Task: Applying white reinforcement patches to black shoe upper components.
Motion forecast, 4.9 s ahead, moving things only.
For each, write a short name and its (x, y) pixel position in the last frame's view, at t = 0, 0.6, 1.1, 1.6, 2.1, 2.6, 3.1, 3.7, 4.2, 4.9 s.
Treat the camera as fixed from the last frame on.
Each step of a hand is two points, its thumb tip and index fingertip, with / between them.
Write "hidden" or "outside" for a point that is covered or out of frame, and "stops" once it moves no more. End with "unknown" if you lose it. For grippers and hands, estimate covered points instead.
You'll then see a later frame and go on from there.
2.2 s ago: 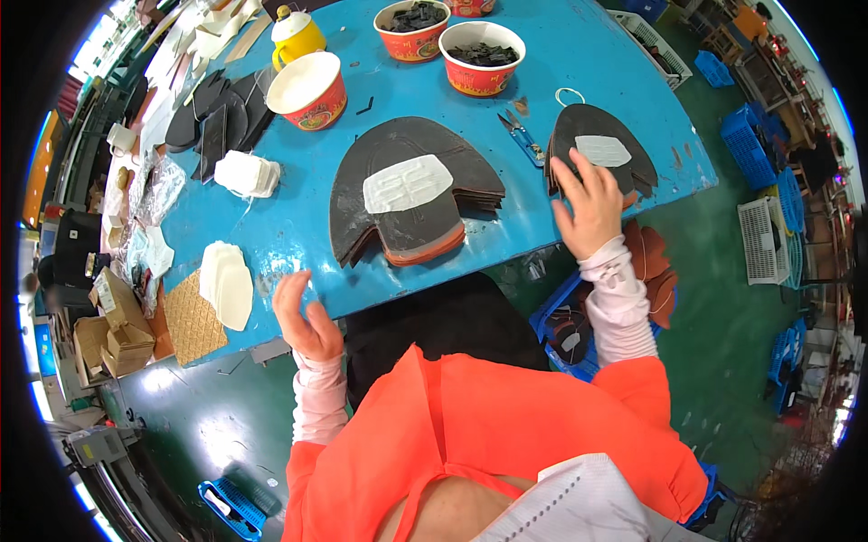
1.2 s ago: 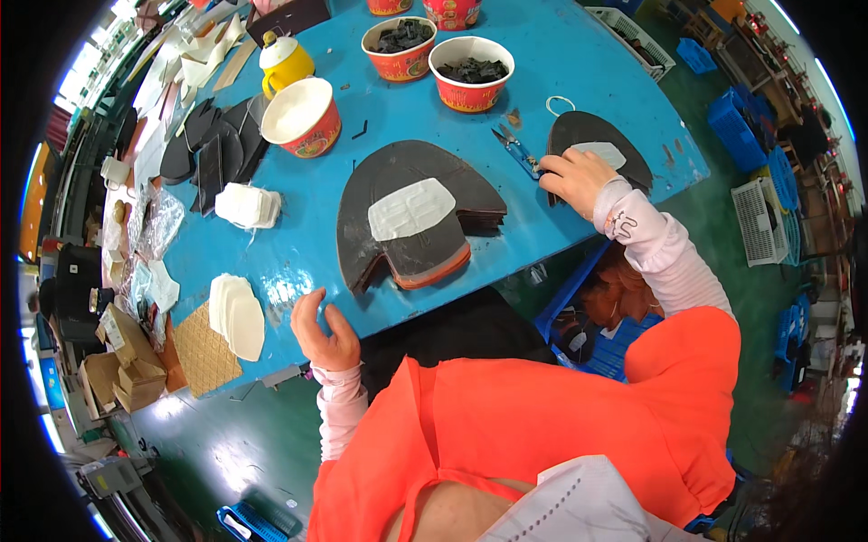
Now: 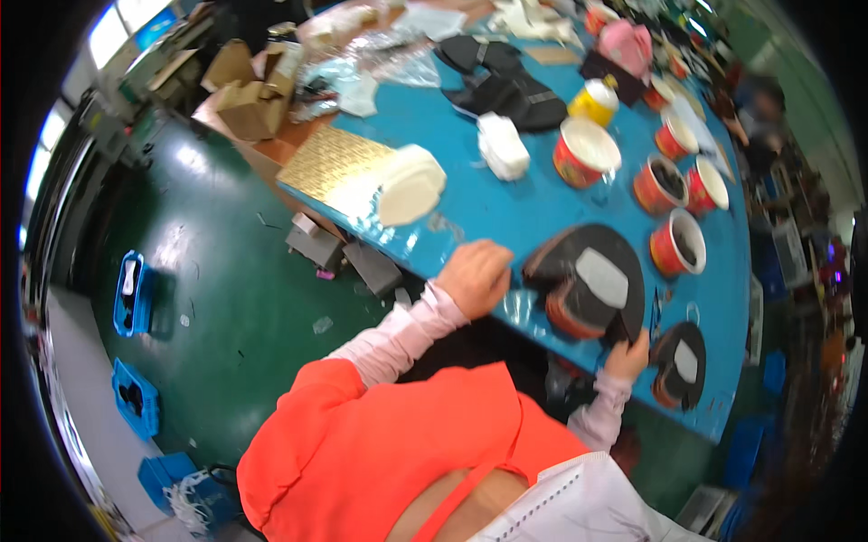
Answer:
black shoe upper with white patch: (598, 278) (597, 279) (595, 271) (615, 280) (703, 346) (684, 358) stops
white reinforcement patch: hidden hidden hidden hidden hidden hidden (531, 249) (522, 282) (543, 315) (609, 351)
left hand: (503, 272)/(511, 256) (512, 169)/(508, 151) (506, 180)/(510, 148) (405, 192)/(400, 165) (396, 198)/(395, 178) (385, 186)/(399, 166) (533, 251)/(533, 245) (462, 223)/(466, 190) (528, 334)/(546, 317) (556, 297)/(580, 283)
right hand: (625, 343)/(633, 327) (622, 347)/(633, 330) (655, 296)/(647, 295) (656, 298)/(662, 293) (728, 372)/(725, 373) (713, 372)/(728, 371) (563, 257)/(571, 247) (537, 305)/(543, 311) (547, 335)/(545, 332) (630, 336)/(634, 339)

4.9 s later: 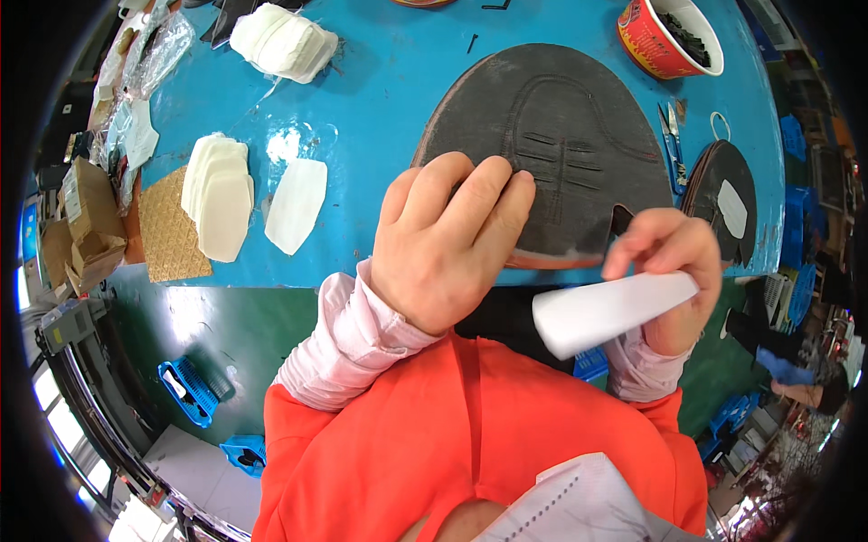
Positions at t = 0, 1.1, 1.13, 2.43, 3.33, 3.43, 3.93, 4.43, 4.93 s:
white reinforcement patch: (613, 309) (542, 281) (543, 281) (556, 276) (556, 280) (554, 278) (521, 322) (477, 331) (498, 299)
left hand: (494, 215)/(523, 183) (497, 216)/(525, 181) (495, 215)/(524, 180) (530, 245)/(530, 182) (534, 239)/(533, 184) (534, 236)/(540, 183) (498, 261)/(507, 199) (481, 331)/(484, 302) (493, 311)/(500, 292)
right hand: (649, 271)/(656, 269) (590, 250)/(555, 176) (589, 248)/(553, 176) (586, 259)/(585, 188) (586, 259)/(584, 185) (585, 257)/(582, 182) (547, 311)/(551, 295) (521, 325)/(514, 303) (525, 300)/(533, 266)

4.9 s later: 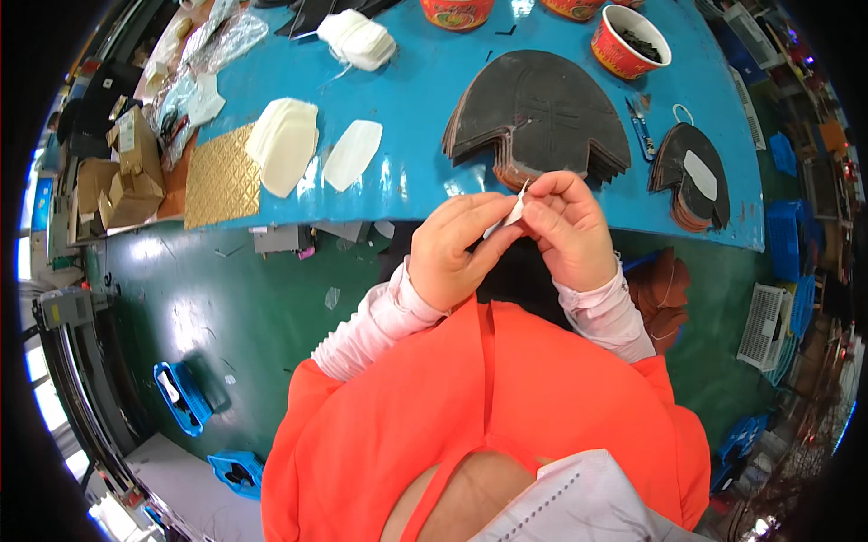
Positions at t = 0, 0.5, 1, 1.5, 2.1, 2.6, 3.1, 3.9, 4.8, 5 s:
white reinforcement patch: (511, 213) (518, 208) (501, 201) (487, 199) (506, 210) (510, 212) (512, 209) (614, 185) (550, 198) (554, 123)
white reinforcement patch: hidden hidden hidden hidden hidden hidden hidden (398, 180) (481, 286) hidden
left hand: (508, 229)/(513, 201) (505, 232)/(516, 210) (492, 231)/(508, 210) (488, 229)/(506, 207) (499, 231)/(504, 219) (489, 226)/(499, 222) (497, 220)/(508, 217) (380, 176)/(378, 174) (522, 214)/(534, 215) (530, 117)/(505, 130)
right hand: (532, 209)/(536, 187) (535, 219)/(545, 196) (525, 219)/(540, 196) (519, 222)/(533, 197) (515, 227)/(534, 208) (514, 227)/(531, 213) (519, 231)/(532, 209) (648, 191)/(649, 194) (574, 195)/(584, 162) (588, 134)/(588, 118)

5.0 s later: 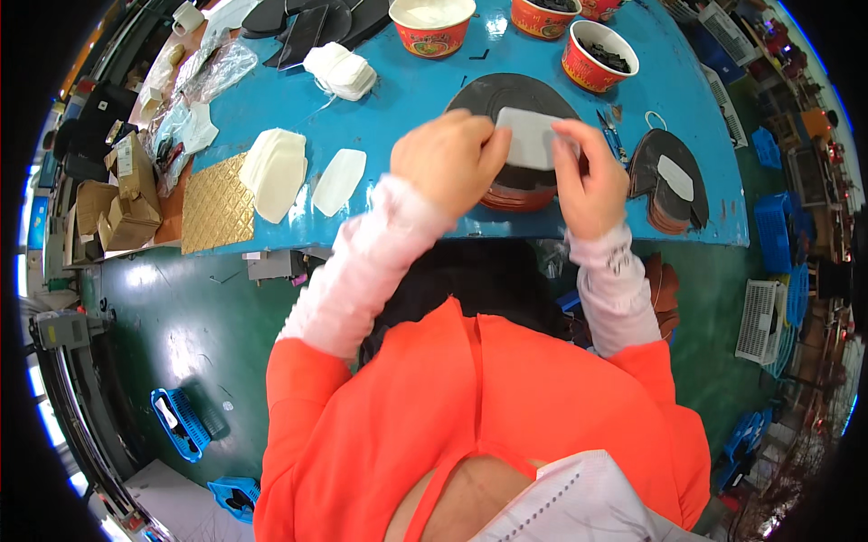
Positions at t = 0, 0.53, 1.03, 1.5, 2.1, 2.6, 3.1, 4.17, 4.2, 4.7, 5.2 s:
black shoe upper: (515, 133) (515, 133) (515, 133) (515, 133) (525, 128) (674, 162) (679, 177) stops
white reinforcement patch: (529, 138) (523, 133) (513, 127) (513, 127) (513, 127) (675, 164) (682, 179) stops
white reinforcement patch: hidden hidden hidden hidden hidden (483, 282) (549, 245) (503, 190) (505, 192) (513, 193) (543, 183)
left hand: (503, 134)/(481, 148) (490, 122)/(482, 108) (497, 172)/(499, 136) (504, 148)/(505, 123) (473, 192)/(477, 174) (497, 255)/(508, 208) (547, 234)/(560, 184) (487, 183)/(476, 145) (486, 180)/(476, 142) (487, 193)/(477, 157) (534, 234)/(552, 192)
right hand: (560, 146)/(559, 131) (557, 137)/(560, 120) (505, 191)/(531, 125) (502, 151)/(530, 100) (569, 147)/(590, 135) (710, 183)/(706, 180) (691, 178)/(708, 169) (543, 190)/(549, 159) (538, 196)/(540, 160) (552, 202)/(542, 188) (549, 202)/(565, 184)

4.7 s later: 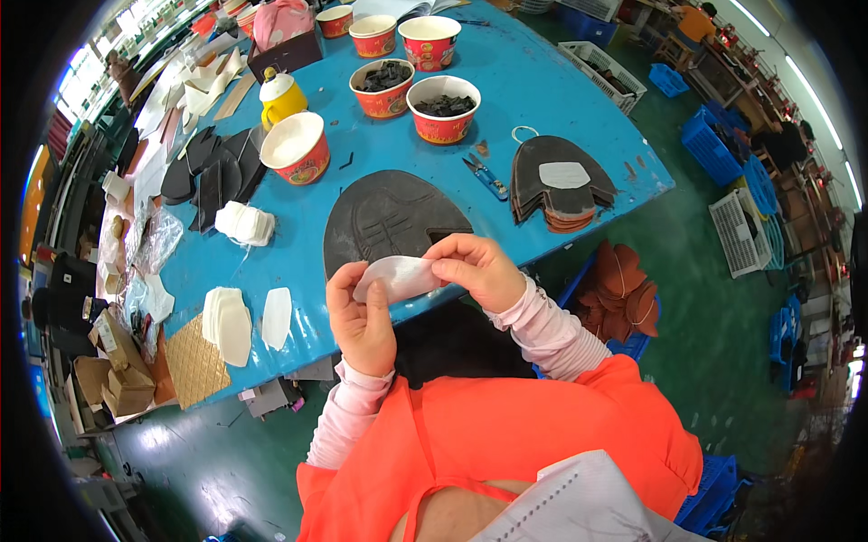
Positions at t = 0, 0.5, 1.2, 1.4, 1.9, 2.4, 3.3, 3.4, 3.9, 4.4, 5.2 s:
white reinforcement patch: (400, 278) (412, 262) (409, 273) (408, 273) (416, 266) (421, 266) (417, 275) (416, 276) (414, 275) (415, 290) (427, 285)
left hand: (378, 287)/(359, 263) (429, 304)/(417, 268) (421, 310)/(412, 277) (420, 307)/(411, 277) (419, 295)/(416, 276) (420, 298)/(417, 278) (410, 297)/(414, 290) (405, 297)/(412, 289) (408, 297)/(414, 287) (401, 294)/(406, 289) (437, 308)/(423, 304)
right hand: (436, 269)/(424, 261) (425, 274)/(433, 252) (426, 281)/(433, 255) (425, 279)/(432, 255) (431, 279)/(438, 261) (435, 283)/(443, 265) (431, 297)/(438, 272) (431, 298)/(438, 273) (428, 296)/(434, 270) (435, 289)/(439, 267) (437, 314)/(438, 300)

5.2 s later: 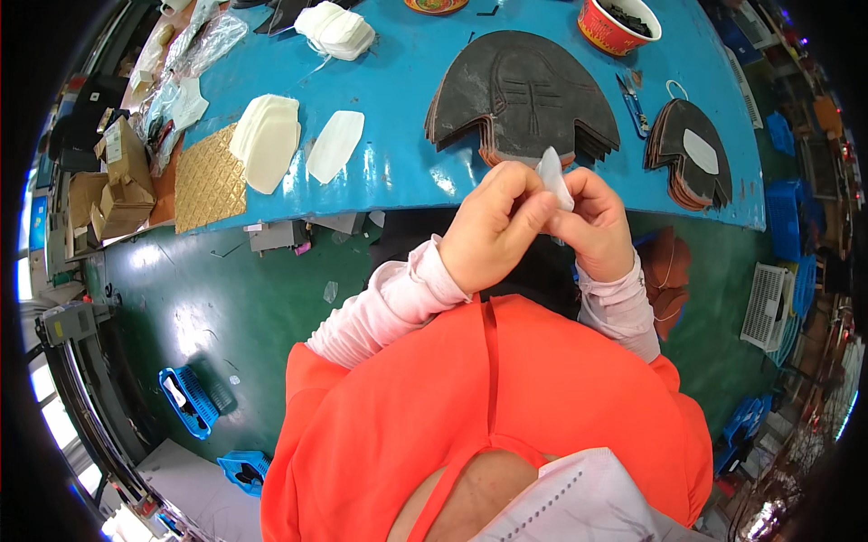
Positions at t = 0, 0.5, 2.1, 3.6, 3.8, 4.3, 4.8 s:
white reinforcement patch: (553, 180) (601, 191) (529, 94) (515, 91) stops
left hand: (551, 211)/(534, 199) (424, 166)/(426, 151) (499, 93)/(486, 98) (521, 149)/(525, 111) (523, 156)/(526, 114) (495, 152)/(488, 109) (503, 139)/(493, 105)
right hand: (549, 218)/(556, 203) (636, 201)/(619, 179) (551, 81)/(565, 82) (548, 69)/(570, 27) (526, 80)/(540, 39) (472, 64)/(481, 28) (534, 95)/(566, 74)

